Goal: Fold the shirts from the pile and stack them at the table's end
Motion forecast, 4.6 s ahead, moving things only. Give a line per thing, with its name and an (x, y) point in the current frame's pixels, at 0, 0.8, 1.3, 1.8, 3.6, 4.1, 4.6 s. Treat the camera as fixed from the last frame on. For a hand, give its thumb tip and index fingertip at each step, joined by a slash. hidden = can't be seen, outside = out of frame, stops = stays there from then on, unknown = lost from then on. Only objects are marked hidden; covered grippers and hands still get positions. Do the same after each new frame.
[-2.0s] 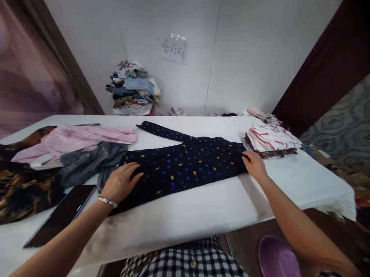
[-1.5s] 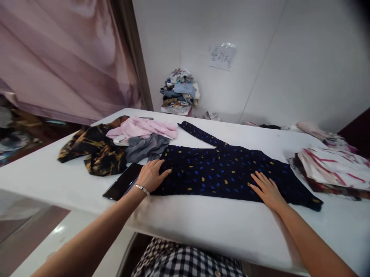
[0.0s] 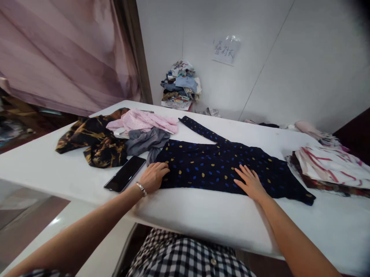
navy polka-dot shirt: (224, 167) (208, 167) (208, 170) (208, 170) (208, 168) (207, 169) (211, 168)
left hand: (160, 175)/(170, 173) (183, 142)/(181, 145) (183, 145)/(184, 146) (183, 146)/(184, 147) (178, 139)/(181, 137) (171, 159)/(179, 159) (193, 154)/(192, 155)
right hand: (235, 179)/(234, 169) (227, 161)/(225, 153) (203, 134)/(206, 134) (212, 122)/(209, 125) outside unknown

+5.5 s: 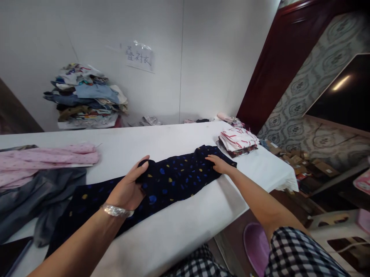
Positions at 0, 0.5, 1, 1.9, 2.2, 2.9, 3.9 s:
navy polka-dot shirt: (168, 182) (166, 178) (157, 187) (160, 183) (158, 189) (166, 183) (162, 182)
left hand: (150, 163)/(150, 157) (112, 145)/(113, 133) (95, 180)/(82, 188) (97, 168)/(96, 174) (104, 179)/(98, 185) (106, 189)/(105, 180) (100, 209)/(119, 197)
right hand: (216, 167)/(205, 159) (215, 151)/(212, 151) (206, 149)/(207, 151) (209, 149)/(212, 150) (202, 149)/(204, 151) (218, 145)/(216, 145) (196, 159)/(198, 152)

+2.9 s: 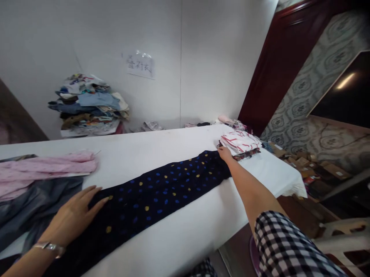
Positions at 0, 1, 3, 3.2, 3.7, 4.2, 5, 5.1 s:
navy polka-dot shirt: (165, 191) (161, 190) (171, 188) (179, 186) (195, 178) stops
left hand: (101, 200)/(101, 189) (95, 221)/(116, 207) (71, 233)/(73, 231) (87, 212)/(90, 207) (141, 184)/(134, 180) (142, 190)/(134, 184) (143, 176)/(139, 174) (144, 177)/(142, 176)
right hand: (218, 149)/(217, 150) (196, 164)/(198, 158) (169, 190)/(169, 180) (168, 190)/(167, 181) (177, 175)/(176, 167) (166, 183)/(163, 170) (149, 194)/(156, 180) unknown

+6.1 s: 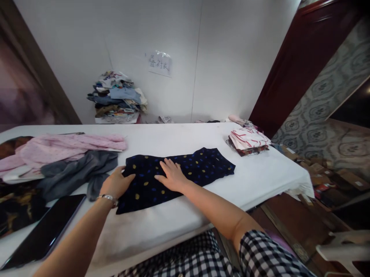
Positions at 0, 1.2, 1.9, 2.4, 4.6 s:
navy polka-dot shirt: (182, 175) (197, 169) (189, 174) (190, 174) (176, 183)
left hand: (135, 172)/(127, 166) (173, 165)/(165, 165) (166, 172)/(162, 171) (178, 159)/(174, 151) (155, 181)/(148, 174)
right hand: (154, 175)/(160, 161) (198, 161)/(195, 154) (188, 167)/(189, 157) (213, 185)/(213, 184) (196, 174)/(198, 163)

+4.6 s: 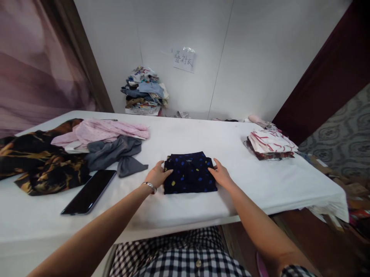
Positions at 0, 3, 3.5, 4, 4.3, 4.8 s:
navy polka-dot shirt: (190, 174) (272, 134) (253, 132) stops
right hand: (209, 169)/(212, 159) (288, 140)/(292, 143) (263, 146)/(263, 139) (198, 169)/(192, 165) (192, 172)/(188, 168) (193, 172)/(189, 167)

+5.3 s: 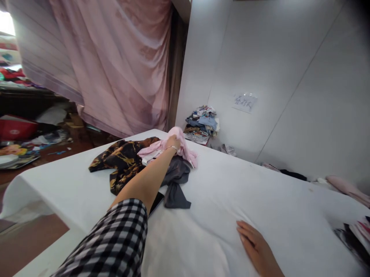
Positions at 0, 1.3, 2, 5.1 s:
pink dotted shirt with white collar: (175, 146) (222, 207) (226, 227) (224, 195)
left hand: (181, 140)/(180, 141) (245, 202)/(242, 198) (227, 260)/(238, 262) (218, 201)/(219, 191)
right hand: (241, 241)/(239, 231) (266, 239)/(258, 213) (280, 232)/(280, 215) (318, 251)/(319, 237)

